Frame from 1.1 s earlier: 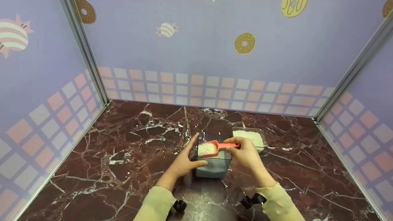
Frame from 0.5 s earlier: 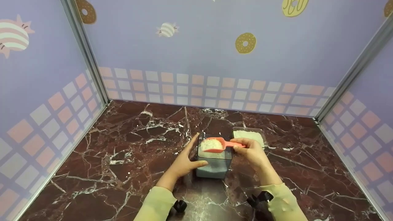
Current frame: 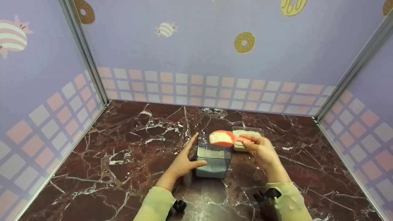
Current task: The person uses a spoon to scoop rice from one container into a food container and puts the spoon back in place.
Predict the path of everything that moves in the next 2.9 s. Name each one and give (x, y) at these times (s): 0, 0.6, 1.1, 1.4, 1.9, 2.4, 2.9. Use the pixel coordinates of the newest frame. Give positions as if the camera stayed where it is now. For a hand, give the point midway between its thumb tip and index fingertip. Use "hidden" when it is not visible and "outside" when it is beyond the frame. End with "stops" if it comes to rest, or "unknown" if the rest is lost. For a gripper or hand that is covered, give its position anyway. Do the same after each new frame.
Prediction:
orange plastic scoop: (229, 139) (257, 132) (263, 135) (270, 134) (273, 133) (267, 124) (224, 144)
right hand: (238, 137) (267, 132) (272, 133) (278, 133) (280, 132) (273, 128) (235, 141)

